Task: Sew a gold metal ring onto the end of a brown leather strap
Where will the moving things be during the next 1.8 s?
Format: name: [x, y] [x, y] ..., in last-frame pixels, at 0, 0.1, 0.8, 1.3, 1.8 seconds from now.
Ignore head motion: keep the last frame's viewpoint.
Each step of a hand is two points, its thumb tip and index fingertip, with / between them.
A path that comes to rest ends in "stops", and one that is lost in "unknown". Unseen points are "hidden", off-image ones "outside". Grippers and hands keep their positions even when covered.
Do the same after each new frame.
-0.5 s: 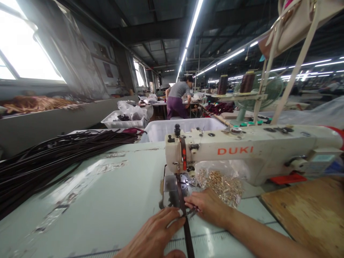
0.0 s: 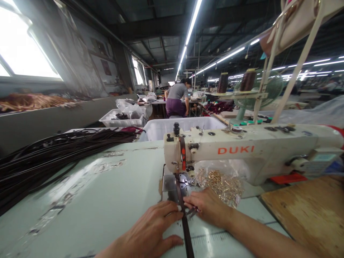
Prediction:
brown leather strap with gold clasp: [185, 221] [185, 221] [180, 197] [179, 186] [177, 181]
left hand: [181, 243]/[185, 216] [182, 240]/[186, 215] [179, 207]/[183, 205] [176, 188]/[180, 189] [174, 182]/[176, 177]

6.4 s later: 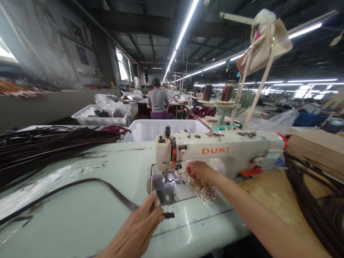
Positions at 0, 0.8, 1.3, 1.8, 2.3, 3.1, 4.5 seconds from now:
long brown leather strap: [89, 179] [43, 203] [24, 214] [25, 214] [35, 211] [54, 198] [100, 177]
gold metal ring clasp: hidden [178, 204] [172, 214] [175, 230] [175, 225] [169, 198] [169, 187]
small dark thread snips: [191, 210] [195, 212] [190, 226] [192, 228] [187, 230] [177, 200] hidden
left hand: [161, 215]/[163, 221] [169, 211]/[173, 210] [163, 222]/[172, 203] [163, 232]/[162, 235] [163, 229]/[167, 224] [161, 199]/[164, 200] [164, 183]/[167, 183]
right hand: [195, 172]/[189, 172] [185, 207]/[186, 214] [181, 222]/[179, 229] [172, 238]/[172, 228] [170, 230]/[167, 230] [171, 199]/[171, 201] [175, 187]/[168, 188]

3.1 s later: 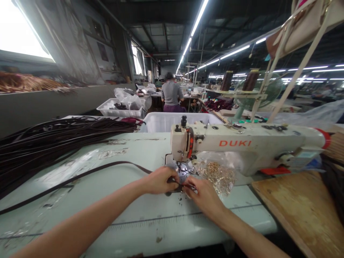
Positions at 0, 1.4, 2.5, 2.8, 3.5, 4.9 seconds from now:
long brown leather strap: [89, 172] [122, 160] [126, 159] [127, 158] [121, 164] [116, 171]
gold metal ring clasp: [183, 186] [183, 176] [180, 178] [180, 177] [179, 177] [184, 168]
small dark thread snips: [191, 188] hidden hidden [192, 172] [189, 176] hidden
left hand: [175, 186]/[178, 187] [177, 171]/[180, 173] [176, 172]/[180, 174] [177, 170]/[180, 170] [175, 165]/[178, 167] [174, 169]/[176, 168]
right hand: [185, 187]/[185, 189] [188, 177]/[182, 177] [188, 173]/[185, 175] [190, 167]/[189, 169] [185, 174]/[183, 172] unknown

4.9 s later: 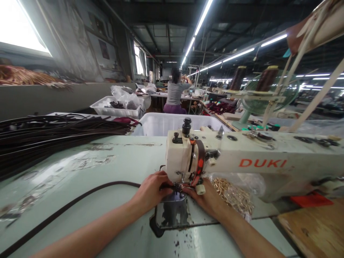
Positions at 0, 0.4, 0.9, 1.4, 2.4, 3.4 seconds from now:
long brown leather strap: [83, 196] [82, 198] [176, 213] [180, 249] [180, 247] [180, 242]
left hand: [170, 190]/[173, 187] [168, 189]/[172, 185] [177, 255]/[186, 246] [171, 194]/[172, 192] [170, 223]/[169, 203] [171, 198]/[172, 194]

